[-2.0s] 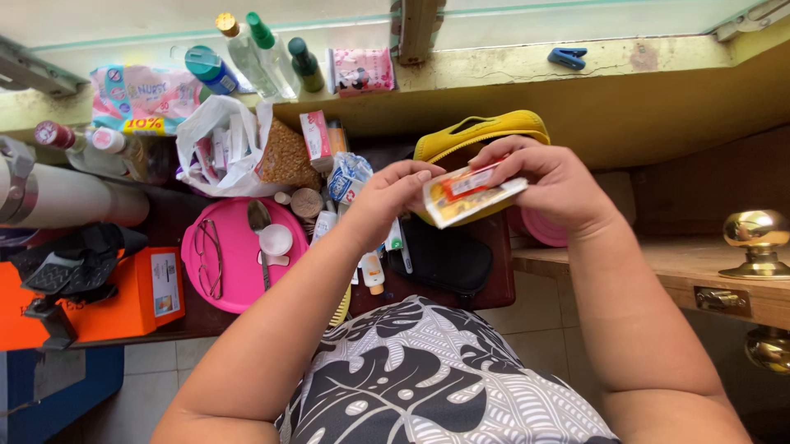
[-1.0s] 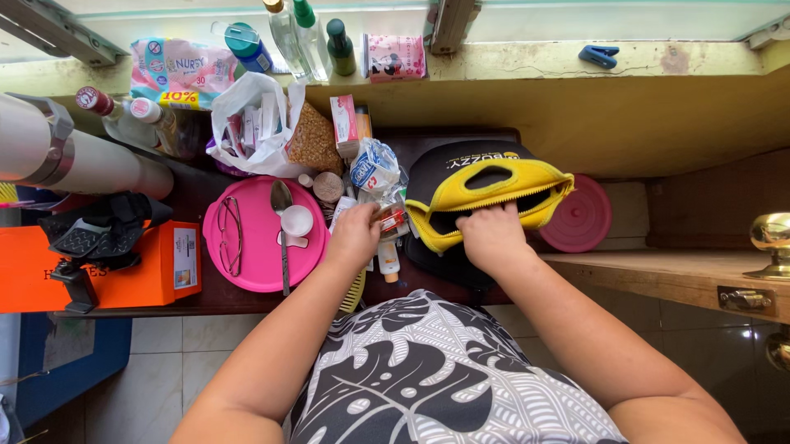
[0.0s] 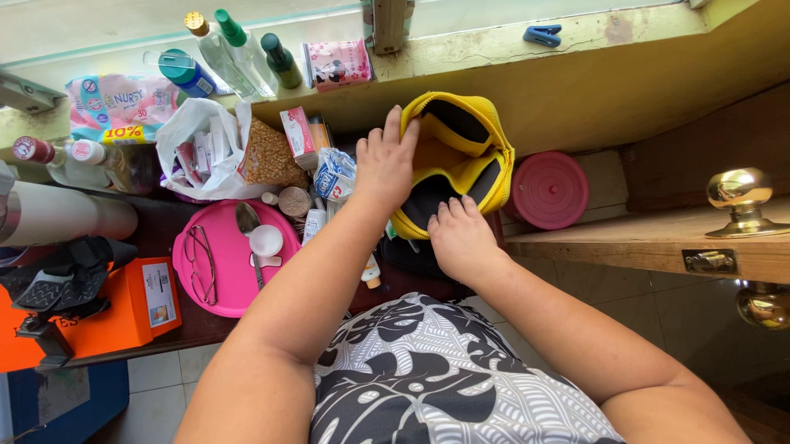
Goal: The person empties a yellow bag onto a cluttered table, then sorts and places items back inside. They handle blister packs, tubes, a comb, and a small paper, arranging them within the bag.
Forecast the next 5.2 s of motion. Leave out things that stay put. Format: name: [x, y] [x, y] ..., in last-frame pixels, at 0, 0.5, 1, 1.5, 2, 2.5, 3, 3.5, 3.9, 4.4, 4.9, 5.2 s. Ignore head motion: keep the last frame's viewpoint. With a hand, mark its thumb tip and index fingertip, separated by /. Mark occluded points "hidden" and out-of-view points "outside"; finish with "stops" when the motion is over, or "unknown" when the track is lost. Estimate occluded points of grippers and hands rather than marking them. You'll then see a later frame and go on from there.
yellow and black zippered bag: [453, 164] [467, 168] [459, 160] [458, 154] [427, 182] [427, 182] [427, 182] [427, 182] [452, 178] [466, 180] stops
silver wristwatch: hidden hidden hidden hidden [401, 177] [354, 258] [365, 259] [375, 259] [382, 259] stops
left hand: [402, 160]/[415, 116] [405, 175]/[431, 137] [397, 167]/[416, 121] [396, 167]/[417, 123] [367, 164]/[393, 163] [317, 234]/[346, 243] [334, 296]/[334, 293] [339, 295]/[344, 289] [421, 183]/[442, 169] [418, 142]/[455, 125] [418, 138]/[462, 118] [430, 122]/[471, 115]
right hand: [441, 236]/[439, 215] [420, 183]/[418, 169] [419, 192]/[411, 182] [445, 185]/[426, 183] [431, 191]/[418, 183] [366, 260]/[359, 255] [372, 256]/[365, 249] [376, 267]/[362, 258] [472, 216]/[455, 205] [460, 238]/[449, 208] [449, 192]/[439, 142] [441, 194]/[429, 155]

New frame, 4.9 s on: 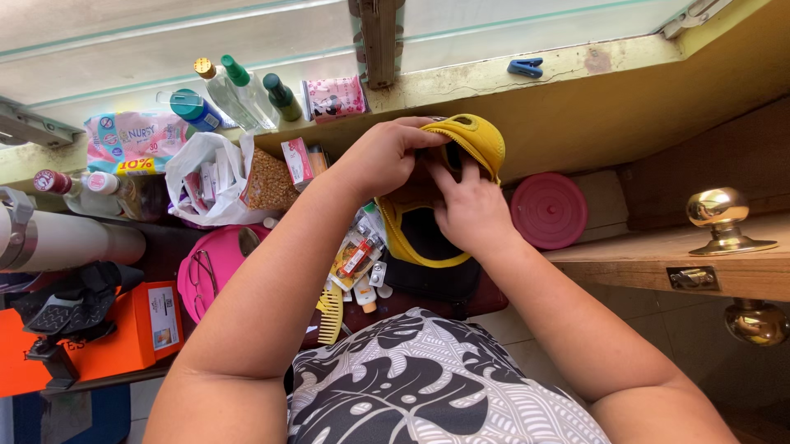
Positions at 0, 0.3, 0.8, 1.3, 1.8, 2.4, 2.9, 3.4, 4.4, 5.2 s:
yellow and black zippered bag: [442, 191] [448, 191] [463, 175] [480, 181] [463, 191] [468, 192] [455, 191] [459, 187] [431, 170] [465, 181]
left hand: [406, 157]/[447, 138] [417, 142]/[456, 134] [405, 133]/[443, 112] [430, 153]/[470, 139] [461, 173]/[496, 158] [437, 182]/[468, 173] [434, 193]/[464, 184] [429, 178]/[460, 162] [351, 232]/[359, 229] [438, 186]/[433, 183]
right hand: [440, 207]/[429, 161] [433, 209]/[421, 173] [453, 218]/[430, 176] [466, 229]/[440, 185] [449, 177]/[452, 158] [437, 192]/[434, 180] [429, 198]/[423, 188] [447, 190]/[439, 179] [452, 218]/[446, 192] [453, 256]/[448, 233]

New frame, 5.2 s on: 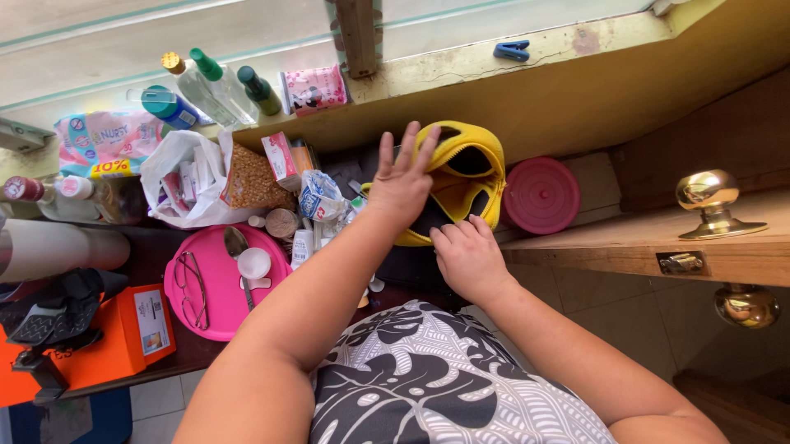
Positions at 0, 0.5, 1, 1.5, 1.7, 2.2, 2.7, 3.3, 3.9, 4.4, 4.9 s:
yellow and black zippered bag: [444, 183] [443, 182] [444, 138] [527, 125] [575, 107] [588, 126] [586, 104] [494, 128] [409, 167] [412, 170] [402, 160]
left hand: [423, 184]/[418, 181] [413, 164]/[404, 161] [382, 125]/[368, 94] [476, 103]/[474, 82] [549, 107]/[553, 93] [547, 109]/[544, 105] [486, 100]/[484, 90] [379, 141]/[381, 123] [379, 162]/[368, 114] [373, 178]/[378, 132] [307, 199]/[321, 188]
right hand: [440, 256]/[434, 233] [453, 232]/[435, 202] [488, 133]/[481, 120] [595, 137]/[552, 100] [570, 131]/[538, 114] [556, 134]/[531, 120] [606, 124]/[572, 96] [467, 158]/[458, 148] [387, 246]/[387, 242] [413, 242]/[413, 212] [393, 252]/[380, 241]

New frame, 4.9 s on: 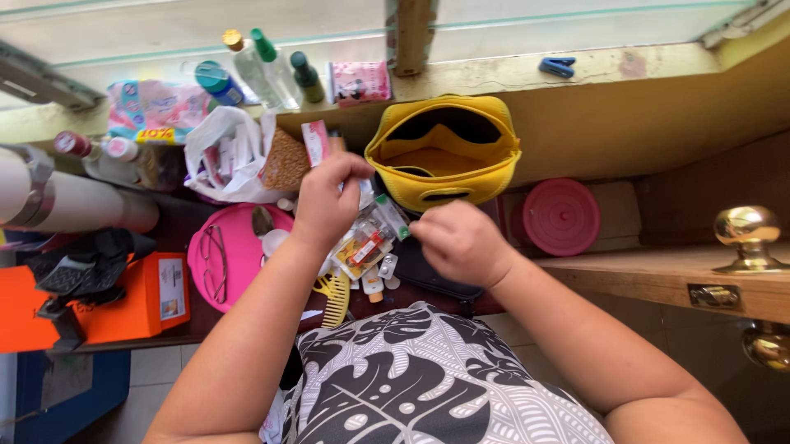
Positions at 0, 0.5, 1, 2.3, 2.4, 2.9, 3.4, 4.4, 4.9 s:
yellow and black zippered bag: [444, 152] [444, 152] [444, 152] [446, 173] [443, 178] [436, 180] [443, 170] [356, 144] [356, 144]
clear tube with green cap: [393, 217] [387, 215] [462, 158] hidden hidden [453, 176] hidden hidden hidden
small white and blue plastic bag: [346, 185] [346, 185] [346, 185] [346, 185] [346, 185] [346, 185] [346, 185] [341, 166] [387, 152]
left hand: [351, 178]/[367, 169] [298, 228]/[310, 223] [377, 220]/[381, 165] [398, 235]/[409, 206] [395, 226]/[408, 199] [398, 178]/[398, 137] [399, 192]/[402, 145] [332, 180]/[323, 174] [382, 194]/[366, 140]
right hand: [427, 241]/[417, 227] [399, 248]/[390, 236] [475, 160]/[480, 140] [452, 186]/[444, 175] [448, 185]/[440, 175] [433, 202]/[431, 190] [464, 194]/[464, 184] [392, 181]/[382, 146] [419, 140]/[403, 131]

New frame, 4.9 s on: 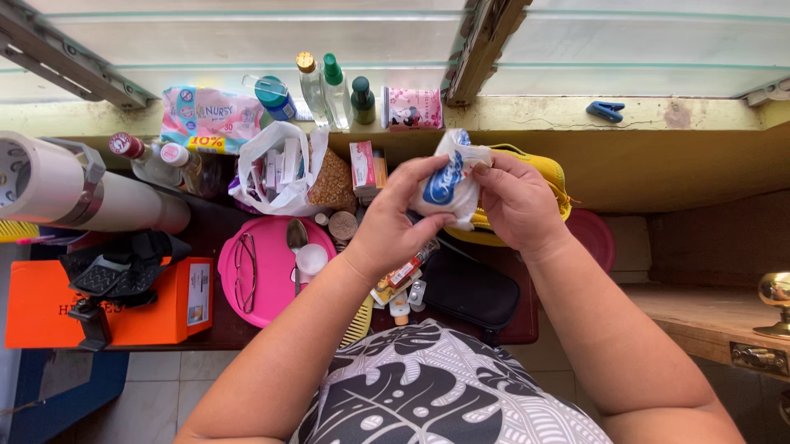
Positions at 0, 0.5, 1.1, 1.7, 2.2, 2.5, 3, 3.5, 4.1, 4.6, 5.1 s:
yellow and black zippered bag: [512, 191] [512, 191] [488, 195] [484, 190] [478, 194] [474, 198] [471, 195] [486, 193] stops
yellow picture card in clear sleeve: [395, 279] [395, 279] [395, 279] [395, 279] [395, 274] [389, 272] [392, 223] [390, 203] [471, 179] [513, 218] [515, 227]
small white and blue plastic bag: [451, 179] [449, 170] hidden hidden [435, 190] stops
left hand: [449, 222]/[442, 169] [433, 176]/[435, 134] [437, 232]/[438, 169] [418, 209]/[434, 186] [398, 276]/[388, 249] [396, 270]/[385, 259] [382, 227]/[380, 224] [373, 198]/[366, 177] [443, 172]/[435, 159] [474, 261]/[485, 252] [475, 249]/[490, 237]
right hand: [481, 170]/[466, 159] [464, 184]/[453, 150] [451, 204]/[448, 199] [434, 192]/[427, 179] [452, 178]/[440, 171] [449, 193]/[439, 189] [442, 210]/[430, 204] [426, 238]/[435, 182] [499, 216]/[490, 175] [539, 214]/[525, 205] [537, 224]/[521, 220]

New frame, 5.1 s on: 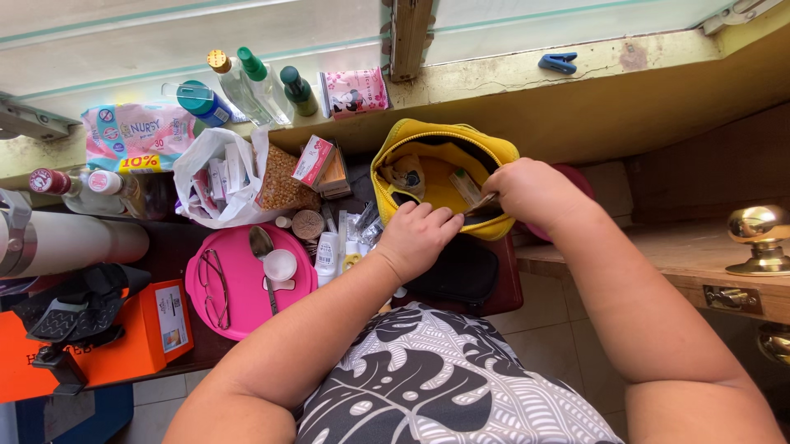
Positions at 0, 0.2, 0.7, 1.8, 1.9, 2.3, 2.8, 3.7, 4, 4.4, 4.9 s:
yellow and black zippered bag: [444, 179] [454, 180] [446, 183] [432, 197] [434, 195] [436, 186] [435, 186] [437, 176] [437, 176] [437, 176] [442, 186]
small red sachet: hidden hidden hidden hidden hidden hidden hidden [395, 235] [388, 239] [457, 174] [487, 179]
left hand: [443, 232]/[457, 216] [446, 259]/[458, 246] [451, 269]/[472, 229] [400, 191]/[403, 189] [402, 192]/[405, 189] [401, 188]/[404, 182] [413, 179]/[409, 180] [390, 256]/[380, 241] [388, 258]/[375, 250] [414, 236]/[401, 185] [447, 239]/[470, 227]
right hand: [504, 195]/[488, 192] [503, 183]/[484, 176] [502, 184]/[484, 177] [513, 220]/[498, 218] [509, 218]/[502, 219] [494, 194]/[483, 190] [493, 189]/[477, 190] [406, 253]/[401, 244] [406, 247]/[394, 230] [475, 176]/[472, 161] [504, 175]/[499, 163]

